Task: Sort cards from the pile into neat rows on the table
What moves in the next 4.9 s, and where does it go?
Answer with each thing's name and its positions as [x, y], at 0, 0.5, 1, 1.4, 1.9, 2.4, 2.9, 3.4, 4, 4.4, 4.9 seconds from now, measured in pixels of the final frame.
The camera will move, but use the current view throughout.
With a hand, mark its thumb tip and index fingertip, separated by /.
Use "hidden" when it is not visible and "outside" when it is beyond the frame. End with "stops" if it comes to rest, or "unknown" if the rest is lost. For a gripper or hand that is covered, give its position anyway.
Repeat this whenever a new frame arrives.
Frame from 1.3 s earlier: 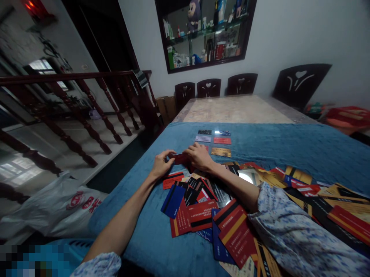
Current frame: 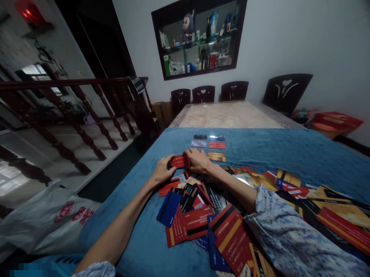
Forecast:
red card: [179, 162] [184, 159] [203, 149] [213, 143] [218, 141] [218, 142] [218, 142] [217, 143] [218, 146] stops
left hand: [175, 168]/[176, 156] [179, 166]/[181, 155] [195, 158]/[198, 150] [204, 150]/[208, 146] [209, 148]/[211, 145] [210, 148]/[209, 147] [208, 149]/[210, 147] [207, 147]/[209, 145] [195, 153]/[198, 150] [184, 164]/[187, 160] [174, 193]/[174, 179]
right hand: [188, 165]/[184, 155] [191, 164]/[189, 155] [208, 158]/[209, 151] [218, 151]/[218, 147] [221, 149]/[222, 145] [222, 149]/[222, 146] [222, 148]/[222, 147] [222, 149]/[222, 146] [214, 145]/[211, 145] [196, 157]/[194, 159] [182, 179]/[181, 177]

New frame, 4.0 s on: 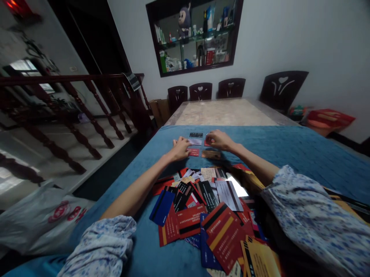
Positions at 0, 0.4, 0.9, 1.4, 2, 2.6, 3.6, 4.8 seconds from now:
blue card: [162, 206] [162, 206] [162, 206] [169, 194] [174, 177] [176, 170] [174, 164] [177, 158]
left hand: [190, 152]/[193, 149] [179, 163]/[182, 158] [168, 192]/[169, 178] [171, 200]/[172, 177] [176, 179]/[172, 170] [179, 178]/[176, 173] [167, 166]/[172, 167] [169, 162]/[167, 161]
right hand: [209, 143]/[206, 144] [191, 155]/[189, 157] [176, 177]/[176, 176] [176, 179]/[174, 177] [183, 173]/[176, 172] unknown

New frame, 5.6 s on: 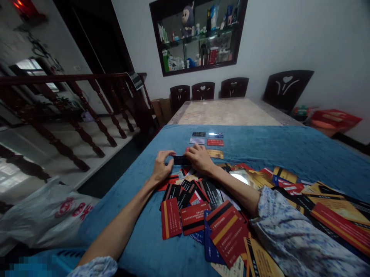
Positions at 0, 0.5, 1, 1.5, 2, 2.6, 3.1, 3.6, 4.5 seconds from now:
blue card: [180, 160] [181, 160] [183, 157] [189, 152] [200, 146] [213, 135] [217, 132] stops
left hand: [172, 160]/[176, 155] [176, 166]/[181, 155] [177, 163]/[181, 152] [183, 159]/[186, 147] [195, 153]/[197, 143] [207, 141]/[209, 136] [211, 136]/[212, 132] [209, 137]/[212, 134] unknown
right hand: [187, 157]/[184, 157] [188, 161]/[184, 154] [190, 163]/[185, 151] [197, 158]/[192, 147] [206, 154]/[204, 144] [219, 142]/[217, 136] [221, 137]/[220, 132] [219, 138]/[219, 133] [220, 139]/[220, 135]

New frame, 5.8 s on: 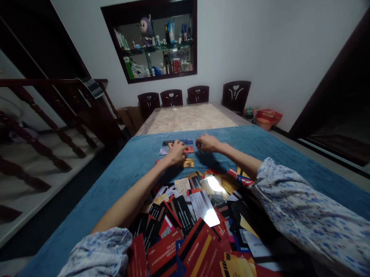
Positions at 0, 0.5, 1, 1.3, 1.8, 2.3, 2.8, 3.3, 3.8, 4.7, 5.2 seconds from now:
gold card: hidden hidden hidden hidden [208, 182] [206, 180] [206, 178] [206, 176] [211, 172] [204, 162] [202, 162]
left hand: [185, 155]/[189, 152] [193, 167]/[195, 167] [211, 188]/[204, 180] [211, 186]/[204, 179] [207, 180]/[202, 181] [207, 182]/[203, 178] [206, 180]/[202, 174] [205, 179]/[203, 175] [204, 174]/[203, 165] [196, 166]/[201, 166] [191, 164]/[197, 162]
right hand: [199, 148]/[197, 148] [205, 159]/[203, 160] [209, 171]/[207, 170] [207, 173]/[205, 173] [208, 184]/[204, 178] [208, 185]/[205, 177] [205, 181]/[206, 175] [207, 173]/[208, 173] [211, 161]/[210, 163] [211, 159]/[210, 164] [212, 162]/[208, 160]

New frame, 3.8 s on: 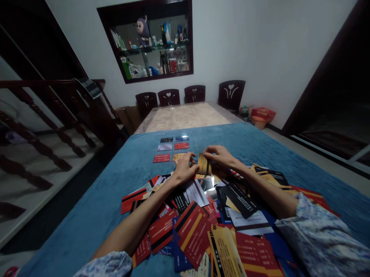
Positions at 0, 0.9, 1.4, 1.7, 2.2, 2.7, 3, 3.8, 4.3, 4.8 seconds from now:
gold card: [204, 164] [198, 156] [196, 156] [195, 156] [193, 156] [191, 154] [187, 154] [182, 156] stops
left hand: [197, 166]/[197, 158] [190, 159]/[195, 159] [186, 158]/[191, 156] [185, 158]/[191, 152] [185, 157]/[191, 153] [184, 162]/[187, 150] [180, 161]/[182, 154] [174, 161]/[175, 159] stops
right hand: [204, 155]/[203, 156] [203, 152]/[203, 157] [205, 155]/[201, 154] [204, 156]/[198, 149] [203, 160]/[198, 151] [199, 160]/[196, 149] [194, 160]/[192, 150] [188, 161]/[188, 156] stops

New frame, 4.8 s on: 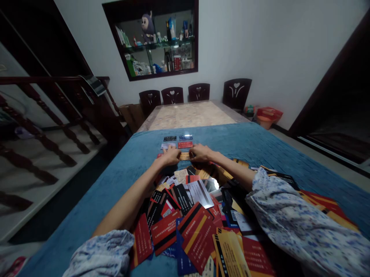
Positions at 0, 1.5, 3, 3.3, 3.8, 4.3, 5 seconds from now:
black card: hidden [188, 164] [189, 162] [185, 162] [186, 161] [185, 160] [184, 156]
left hand: [176, 161]/[179, 160] [188, 167]/[187, 170] [185, 171]/[187, 158] [181, 169]/[183, 161] [181, 164]/[181, 167] [175, 163]/[177, 166] [175, 158]/[180, 152]
right hand: [191, 160]/[191, 158] [189, 167]/[191, 166] [193, 157]/[189, 158] [190, 162]/[188, 157] [192, 159]/[189, 159] [193, 161]/[189, 157] [193, 161]/[187, 150]

